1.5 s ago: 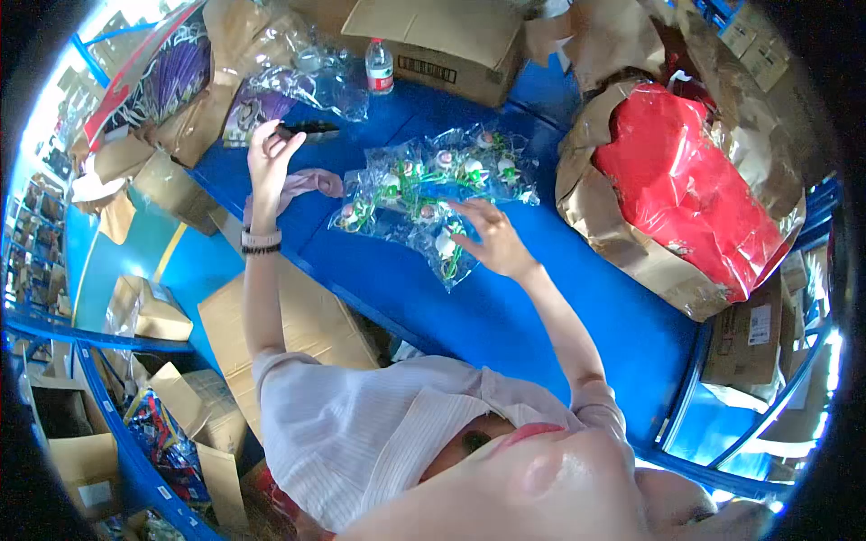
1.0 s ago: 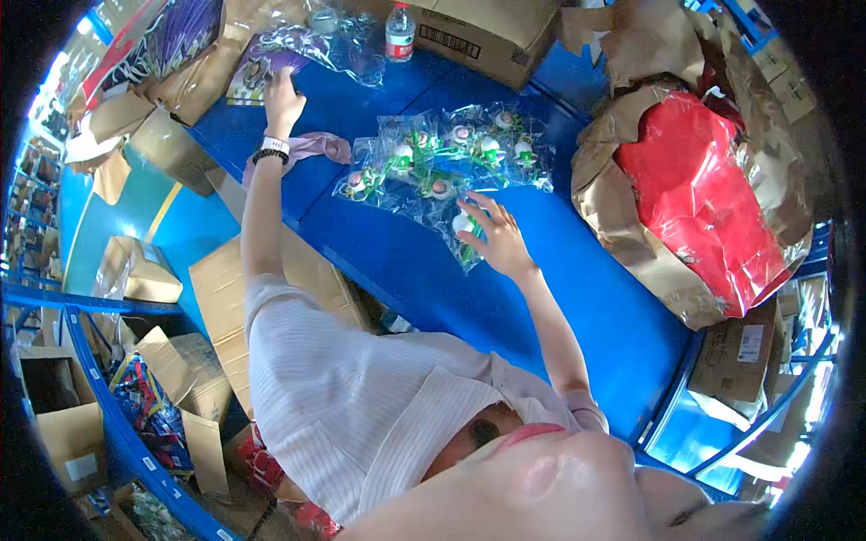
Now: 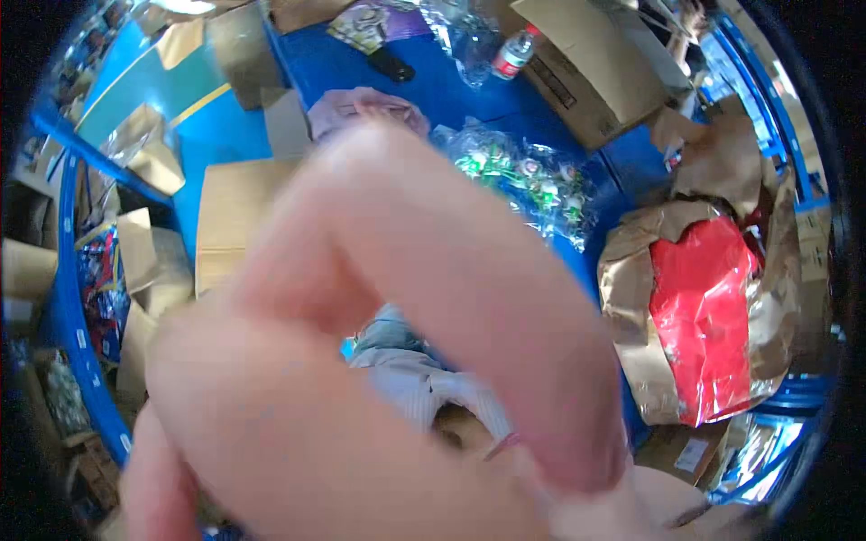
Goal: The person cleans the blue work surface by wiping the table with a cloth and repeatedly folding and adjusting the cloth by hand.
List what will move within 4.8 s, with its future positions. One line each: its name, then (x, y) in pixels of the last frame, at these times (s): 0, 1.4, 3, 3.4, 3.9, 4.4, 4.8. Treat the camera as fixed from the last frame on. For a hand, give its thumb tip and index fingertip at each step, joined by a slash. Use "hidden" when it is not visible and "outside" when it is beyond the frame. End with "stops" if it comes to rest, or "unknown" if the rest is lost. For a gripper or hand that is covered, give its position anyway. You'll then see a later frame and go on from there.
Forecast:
pale pink cloth: (365, 108) (557, 330) (610, 407) (585, 375) (579, 357) (553, 334) (609, 411)
right hand: (358, 131)/(362, 109) (570, 340)/(583, 324) (605, 410)/(615, 405) (589, 366)/(613, 364) (579, 370)/(600, 363) (550, 343)/(579, 331) (600, 411)/(608, 410)

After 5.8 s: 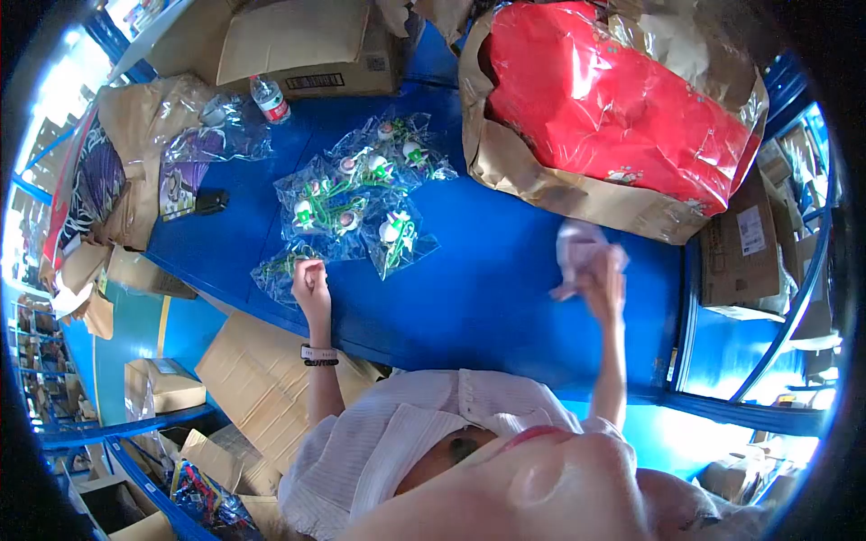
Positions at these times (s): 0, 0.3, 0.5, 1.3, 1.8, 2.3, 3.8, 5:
pale pink cloth: (582, 257) (642, 270) (484, 245) (619, 257) (617, 257) (611, 258) (500, 263) (487, 296)
left hand: (322, 268)/(321, 263) (322, 267)/(322, 263) (322, 267)/(320, 261) (323, 263)/(319, 256) (156, 474)/(42, 286) (209, 284)/(219, 125) outside (178, 339)/(158, 279)
right hand: (583, 277)/(594, 256) (627, 265)/(637, 260) (464, 274)/(469, 242) (601, 260)/(616, 242) (596, 260)/(611, 243) (586, 263)/(602, 244) (482, 283)/(484, 249) (493, 303)/(495, 267)

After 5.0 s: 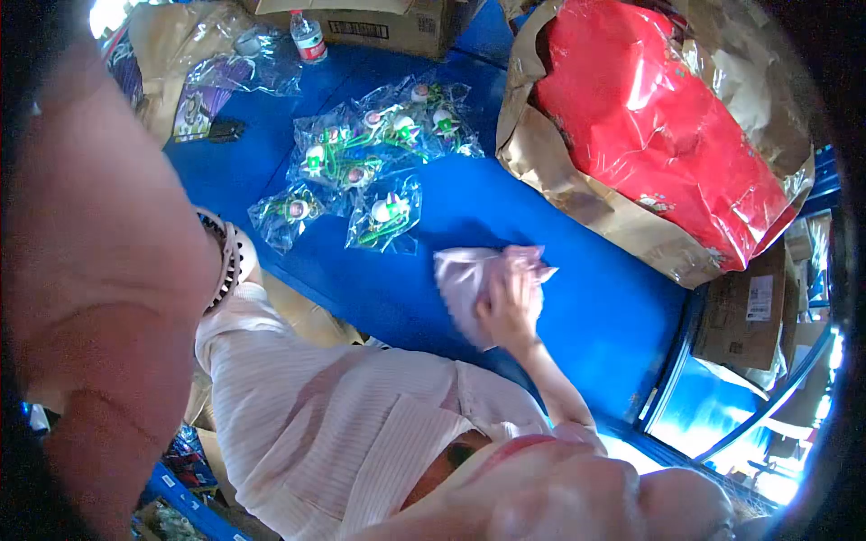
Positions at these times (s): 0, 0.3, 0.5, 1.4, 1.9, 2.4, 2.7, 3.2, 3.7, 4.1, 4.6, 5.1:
pale pink cloth: (484, 287) (604, 280) (500, 257) (611, 286) (464, 253) (455, 255) (476, 257) (485, 239) (477, 273) (626, 289) (455, 273) (546, 284)
bagged green and white toy: (387, 215) (387, 215) (387, 215) (390, 197) (376, 191) stops
left hand: (121, 286)/(105, 215) (131, 358)/(89, 284) (197, 169)/(171, 130) (388, 221)/(393, 190) (440, 272)/(444, 236) (455, 275)/(444, 231) (456, 287)/(456, 243) (401, 281)/(401, 252) (395, 268)/(398, 248) (394, 263)/(397, 248) (394, 261)/(397, 247) (397, 262)/(402, 253)
right hand: (489, 295)/(500, 259) (598, 275)/(620, 258) (485, 261)/(505, 237) (598, 274)/(624, 265) (433, 261)/(452, 227) (435, 272)/(454, 233) (481, 263)/(504, 228) (478, 240)/(505, 213) (485, 280)/(495, 246) (620, 295)/(644, 286) (436, 286)/(457, 247) (551, 287)/(579, 265)

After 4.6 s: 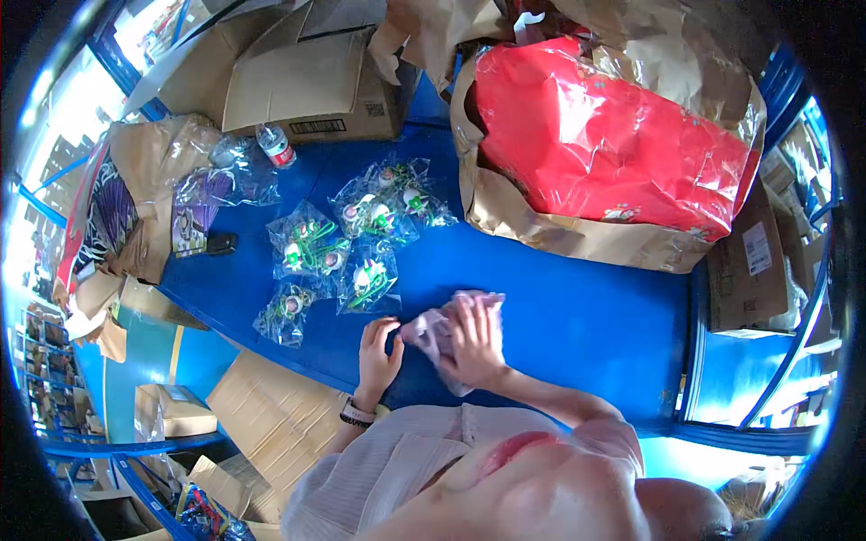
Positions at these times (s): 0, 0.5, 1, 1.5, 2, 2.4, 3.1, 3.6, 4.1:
pale pink cloth: (456, 335) (544, 320) (576, 304) (441, 345) (459, 325) (605, 300) (559, 302) (430, 332) (590, 305)
left hand: (399, 338)/(398, 325) (402, 339)/(404, 330) (403, 338)/(404, 332) (401, 339)/(403, 330) (401, 339)/(402, 331) (401, 338)/(403, 328) (400, 336)/(396, 317) (393, 329)/(384, 307) (354, 316)/(282, 262)
right hand: (442, 351)/(452, 312) (550, 321)/(569, 294) (559, 304)/(590, 283) (418, 367)/(425, 324) (451, 340)/(453, 301) (603, 300)/(621, 282) (542, 303)/(566, 277) (416, 350)/(418, 311) (587, 306)/(615, 285)

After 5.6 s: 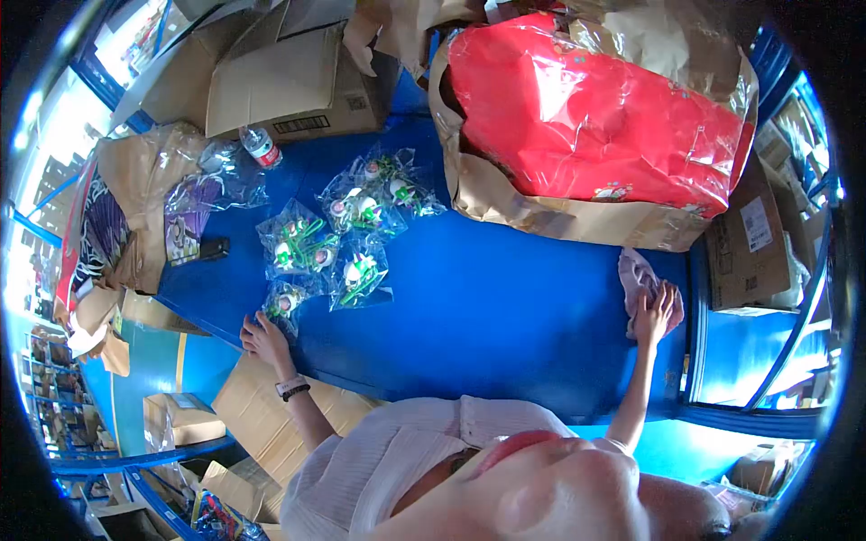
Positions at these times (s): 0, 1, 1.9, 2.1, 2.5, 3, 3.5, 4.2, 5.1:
pale pink cloth: (647, 292) (454, 343) (560, 291) (463, 319) (451, 338) (649, 284) (516, 295) (459, 314) (617, 267)
right hand: (637, 293)/(657, 279) (451, 364)/(439, 330) (536, 293)/(556, 268) (444, 337)/(447, 304) (451, 357)/(439, 328) (638, 283)/(655, 267) (494, 305)/(506, 271) (435, 340)/(445, 296) (611, 265)/(635, 249)

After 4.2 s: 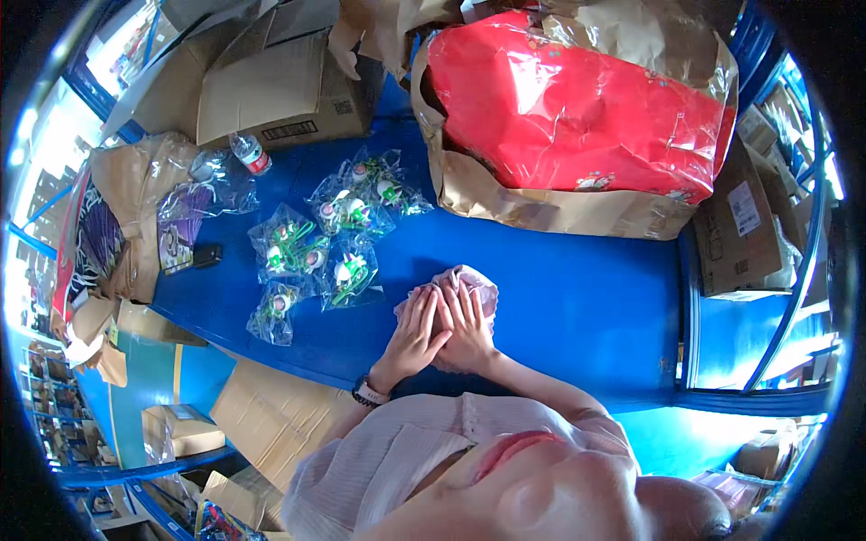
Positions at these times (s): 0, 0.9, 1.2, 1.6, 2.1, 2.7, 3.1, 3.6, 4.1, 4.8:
pale pink cloth: (449, 308) (605, 258) (558, 275) (424, 338) (628, 276) (413, 338) (592, 268) (616, 274) (428, 336) (642, 263)
left hand: (445, 332)/(436, 295) (367, 345)/(361, 323) (368, 350)/(364, 335) (360, 351)/(359, 342) stops
right hand: (427, 336)/(435, 291) (599, 256)/(623, 239) (536, 275)/(564, 250) (424, 359)/(422, 319) (625, 279)/(649, 268) (410, 360)/(401, 325) (586, 270)/(598, 249) (590, 275)/(613, 258) (422, 363)/(411, 328) (625, 260)/(641, 244)

